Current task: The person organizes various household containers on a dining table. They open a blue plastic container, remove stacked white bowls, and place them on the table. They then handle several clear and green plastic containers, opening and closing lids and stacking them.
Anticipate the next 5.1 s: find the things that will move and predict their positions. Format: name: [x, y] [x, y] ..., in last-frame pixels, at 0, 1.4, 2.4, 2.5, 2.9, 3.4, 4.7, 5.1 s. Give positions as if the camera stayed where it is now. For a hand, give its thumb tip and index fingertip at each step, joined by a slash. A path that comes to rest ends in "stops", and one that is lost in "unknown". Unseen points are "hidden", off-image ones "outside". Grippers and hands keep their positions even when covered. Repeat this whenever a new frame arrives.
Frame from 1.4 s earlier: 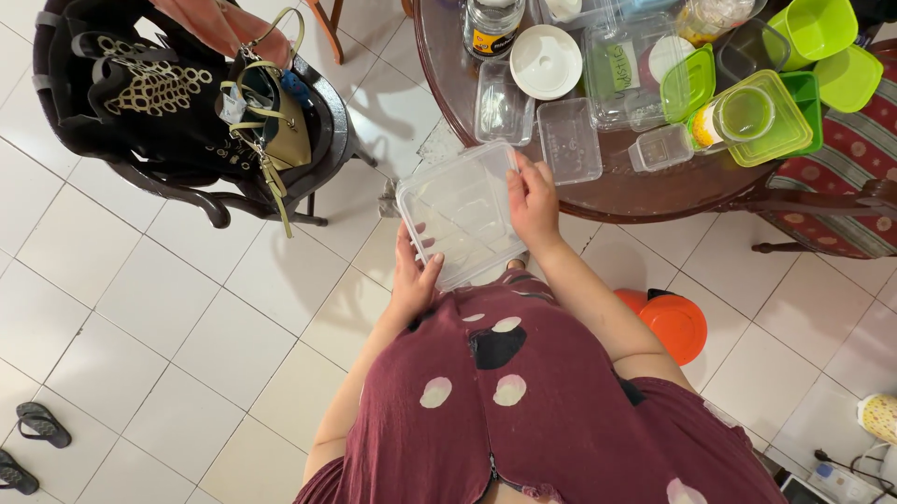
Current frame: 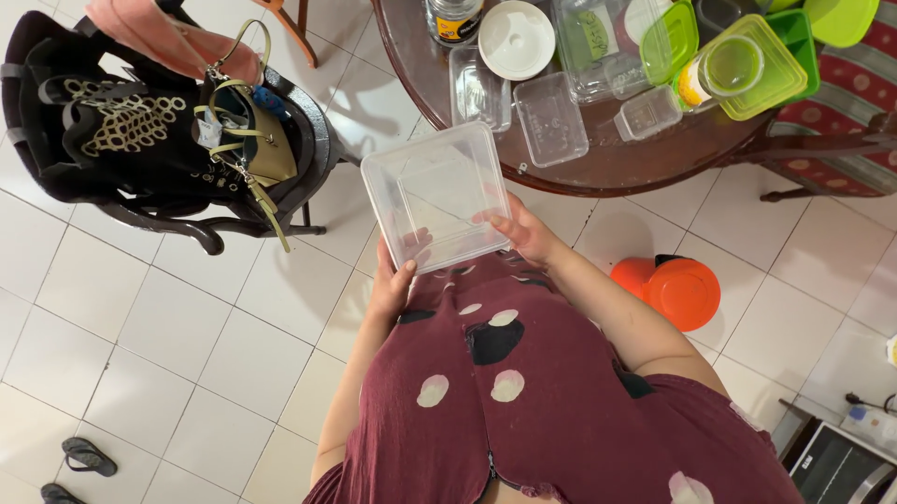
square clear lidded container: [437, 196] [449, 262] [625, 127] [641, 114] [672, 67] [596, 88] [467, 106] [481, 87]
clear rectangular container: [479, 87] [479, 87] [479, 87] [479, 87] [479, 87] [478, 83] [415, 107] [427, 85]
left hand: [413, 264]/[395, 221] [378, 251]/[386, 211] [548, 163]/[537, 142] [548, 145]/[546, 126] [463, 127]/[432, 133] [457, 129]/[451, 132] [412, 160]/[410, 143] [424, 147]/[423, 130]
right hand: [493, 221]/[484, 188] [470, 220]/[453, 181] [685, 88]/[657, 78] [701, 77]/[676, 66] [735, 71]/[715, 68] [655, 118]/[643, 119] [516, 120]/[512, 113] [515, 119]/[525, 98]

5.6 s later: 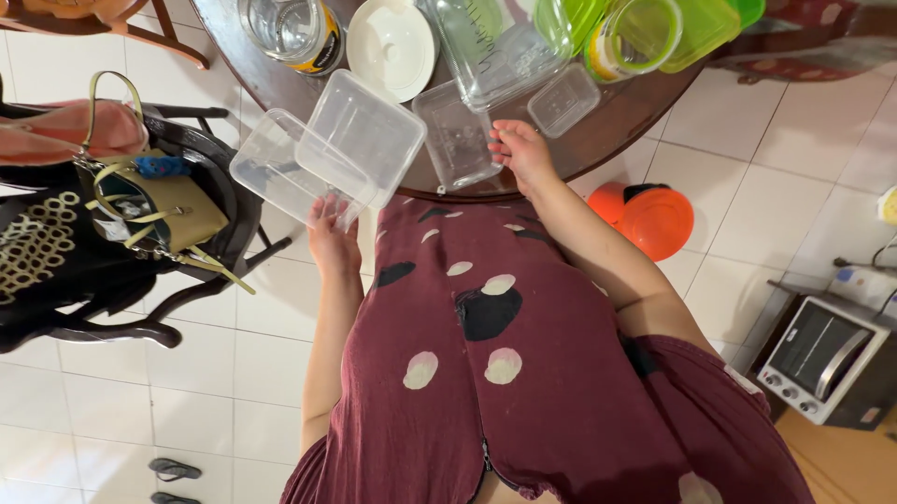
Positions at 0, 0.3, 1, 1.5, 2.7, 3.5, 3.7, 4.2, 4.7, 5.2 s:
clear rectangular container: [301, 171] [363, 163] [446, 161] [455, 168] [448, 183] [443, 164] [452, 154] [453, 182] [451, 187] [471, 165]
clear lid with brown label: hidden hidden hidden hidden hidden [495, 31] [505, 33] [447, 149] [482, 115] [460, 130]
large clear box with lettering: [498, 45] [498, 45] outside hidden hidden outside stops
left hand: [330, 217]/[321, 197] [377, 208]/[366, 188] [447, 216]/[433, 198] [451, 222]/[436, 204] [446, 237]/[431, 219] [447, 215]/[433, 202] [448, 196]/[438, 187] [451, 188]/[422, 175] [431, 213]/[427, 184] [468, 202]/[448, 174]
right hand: [501, 131]/[495, 123] [525, 111]/[517, 105] [568, 1]/outside outside [481, 72]/[478, 67] [539, 34]/[544, 32] [588, 22]/[597, 23] [547, 116]/[533, 111] [535, 106]/[524, 99] [520, 127]/[509, 122]

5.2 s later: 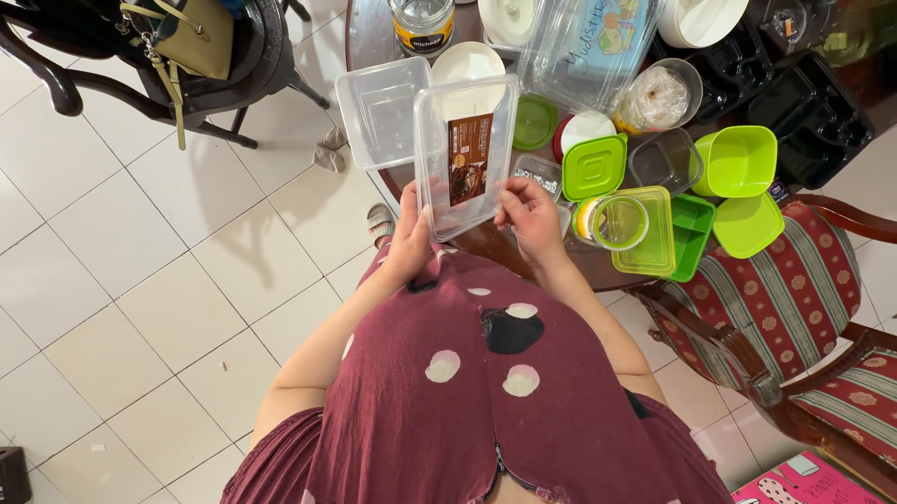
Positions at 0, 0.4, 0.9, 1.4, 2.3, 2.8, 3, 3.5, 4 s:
clear rectangular container: [460, 158] [460, 153] [456, 159] [444, 162] [455, 204] [441, 229] [425, 223] [370, 179] [404, 141]
clear lid with brown label: [467, 158] [463, 153] [458, 162] [445, 165] [454, 222] [442, 249] [427, 243] [369, 204] [405, 140]
left hand: [429, 206]/[432, 179] [432, 212]/[435, 182] [417, 212]/[429, 193] [410, 206]/[413, 181] [416, 217]/[401, 174] [437, 252]/[432, 206] [418, 241]/[416, 199] [353, 179]/[360, 127] [335, 148]/[342, 132]
right hand: [505, 195]/[501, 187] [501, 199]/[500, 191] [508, 207]/[490, 187] [488, 216]/[490, 184] [501, 229]/[506, 200] [464, 262]/[468, 220] [446, 252]/[458, 215] [413, 196]/[427, 184] [448, 177]/[432, 180]

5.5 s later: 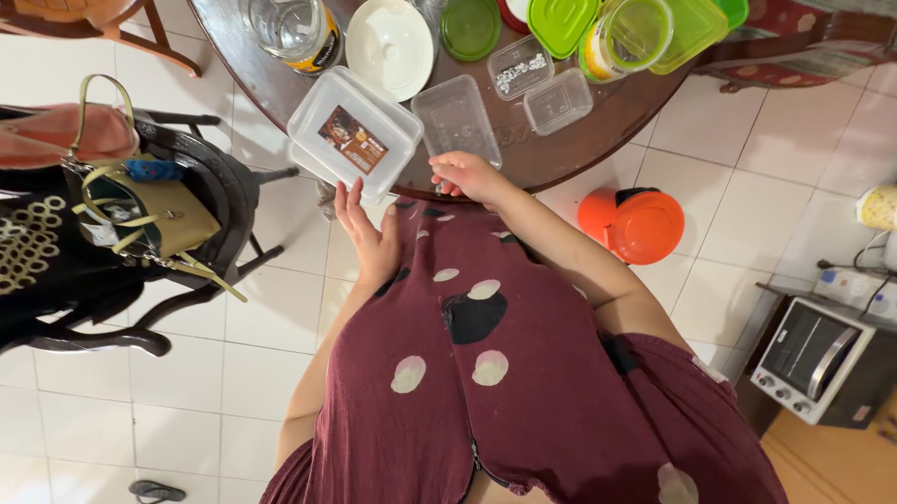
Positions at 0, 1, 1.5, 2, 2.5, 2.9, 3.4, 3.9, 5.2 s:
small green square lid with tab: [563, 20] [563, 20] [565, 5] [541, 86] [518, 113] [507, 116] [513, 110] [526, 108] [575, 133]
smoky gray square container: outside outside outside outside outside outside outside [553, 45] [538, 104]
left hand: [391, 209]/[357, 182] [527, 171]/[509, 150] [525, 175]/[509, 157] [493, 154]/[499, 136] [498, 145]/[495, 130] [496, 153]/[488, 137] [517, 149]/[491, 132] [521, 148]/[489, 127] [546, 172]/[497, 141]
right hand: [438, 167]/[432, 163] [544, 74]/[535, 46] [530, 8]/[518, 2] [598, 87]/[593, 73] outside outside outside [611, 32]/[616, 5] [614, 103]/[622, 63]

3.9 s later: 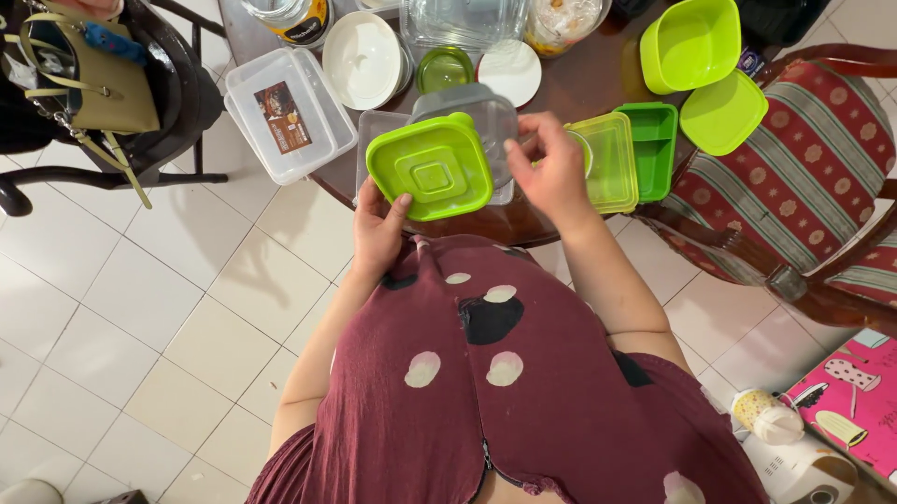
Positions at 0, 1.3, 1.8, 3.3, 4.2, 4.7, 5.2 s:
small green square lid with tab: [429, 168] [434, 209] [413, 224] [440, 195] [468, 241] [401, 215] [337, 220]
smoky gray square container: [469, 129] [419, 170] [402, 190] [435, 186] [453, 212] [398, 213] hidden
clear rectangular tub: [381, 143] [381, 143] [381, 143] [381, 143] [381, 143] [381, 143] [395, 159]
left hand: [408, 199]/[392, 167] [401, 229]/[356, 180] [366, 251]/[348, 167] [393, 216]/[376, 161] [442, 280]/[422, 205] [369, 260]/[350, 200] [308, 245]/[315, 236]
right hand: [511, 145]/[520, 125] [472, 202]/[488, 173] [457, 217]/[462, 178] [486, 178]/[477, 140] [490, 201]/[474, 168] [442, 176]/[435, 170] [416, 192]/[426, 197]

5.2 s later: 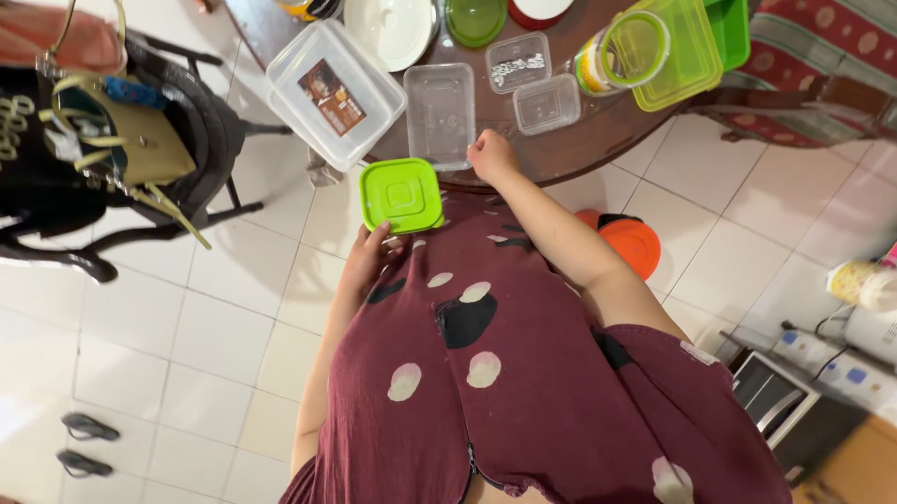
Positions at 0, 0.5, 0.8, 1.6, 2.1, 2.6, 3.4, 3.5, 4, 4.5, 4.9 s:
small green square lid with tab: [401, 196] [425, 153] [438, 129] [444, 136] stops
clear rectangular tub: [440, 116] [575, 77] outside outside stops
large lime green lid: outside outside outside outside outside outside [597, 65] [600, 63] [577, 71] [582, 75] [583, 94]
lime green square tub: outside outside outside outside outside outside outside outside outside outside [617, 36]
left hand: [385, 225]/[385, 218] [407, 179]/[414, 177] [422, 159]/[425, 157] [483, 163]/[451, 152] [512, 136]/[493, 116] [590, 101]/[577, 54] [560, 110]/[555, 97] [562, 108]/[557, 96] [544, 111]/[531, 98] [541, 112]/[534, 84] [535, 117]/[507, 92]
right hand: [469, 144]/[480, 147] [627, 108]/[632, 100] outside outside outside outside outside outside outside [704, 17]/outside [680, 91]/[682, 69]

